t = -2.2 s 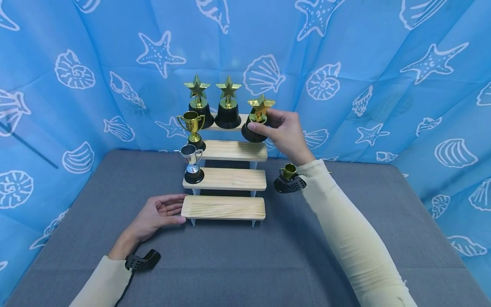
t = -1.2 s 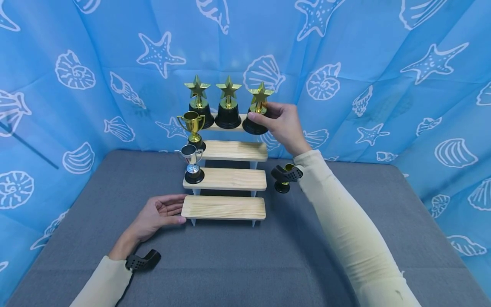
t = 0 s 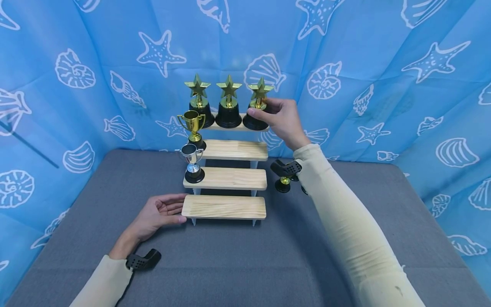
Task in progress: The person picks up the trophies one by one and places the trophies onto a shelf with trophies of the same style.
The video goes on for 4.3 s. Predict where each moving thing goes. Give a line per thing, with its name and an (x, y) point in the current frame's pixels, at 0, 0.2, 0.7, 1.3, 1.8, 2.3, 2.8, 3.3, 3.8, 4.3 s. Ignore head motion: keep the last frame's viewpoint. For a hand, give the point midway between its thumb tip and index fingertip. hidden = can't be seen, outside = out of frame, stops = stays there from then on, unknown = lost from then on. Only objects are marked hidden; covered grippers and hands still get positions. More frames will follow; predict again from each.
right hand: (258, 104) (258, 104) (258, 103) (258, 104) (261, 104) (273, 109) (284, 123) (291, 138) (299, 152) (305, 160)

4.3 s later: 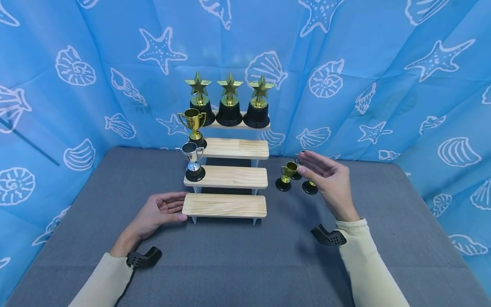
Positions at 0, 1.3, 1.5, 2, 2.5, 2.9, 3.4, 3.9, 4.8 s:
right hand: (307, 159) (331, 158) (326, 163) (321, 171) (319, 177) (315, 178) stops

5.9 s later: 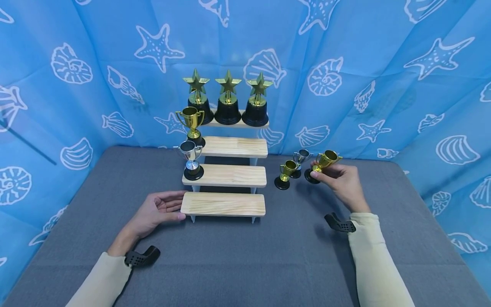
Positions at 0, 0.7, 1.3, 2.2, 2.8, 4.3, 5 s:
small gold cup trophy: (321, 166) (314, 166) (305, 168) (292, 160) (272, 151) (235, 141) (229, 135)
right hand: (317, 168) (309, 168) (300, 170) (287, 164) (268, 154) (233, 148) (228, 143)

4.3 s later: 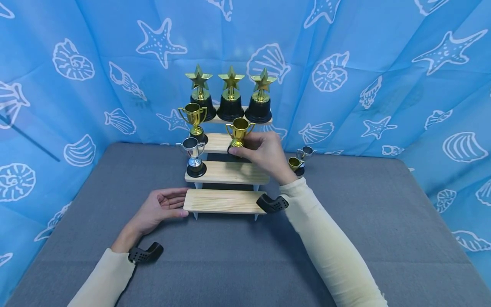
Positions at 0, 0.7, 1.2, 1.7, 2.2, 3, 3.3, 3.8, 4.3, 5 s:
small gold cup trophy: (238, 138) (232, 132) (229, 129) stops
right hand: (236, 146) (230, 141) (227, 138) (226, 135) (227, 135) (228, 134) (229, 134) (234, 133) (247, 135) (270, 148)

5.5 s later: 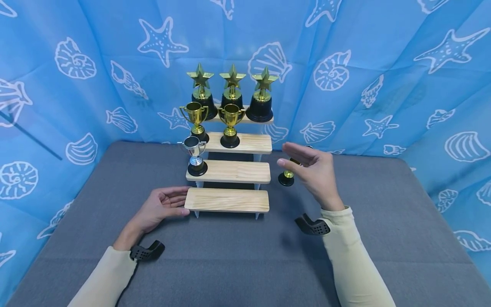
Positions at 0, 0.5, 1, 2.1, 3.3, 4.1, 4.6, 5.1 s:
right hand: (287, 153) (302, 147) (312, 144) (301, 152) (295, 160) (295, 163) (293, 168) (290, 171)

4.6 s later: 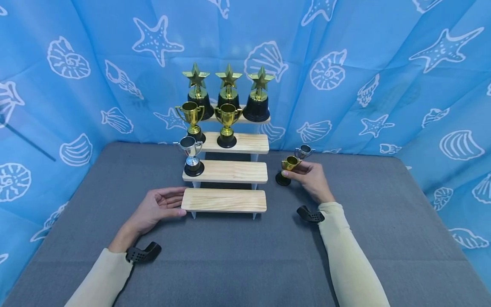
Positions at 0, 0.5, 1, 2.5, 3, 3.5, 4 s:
small gold cup trophy: (287, 171) (287, 170) (287, 170) (290, 160) (292, 157) stops
right hand: (290, 167) (288, 171) (287, 173) (288, 163) (289, 158) stops

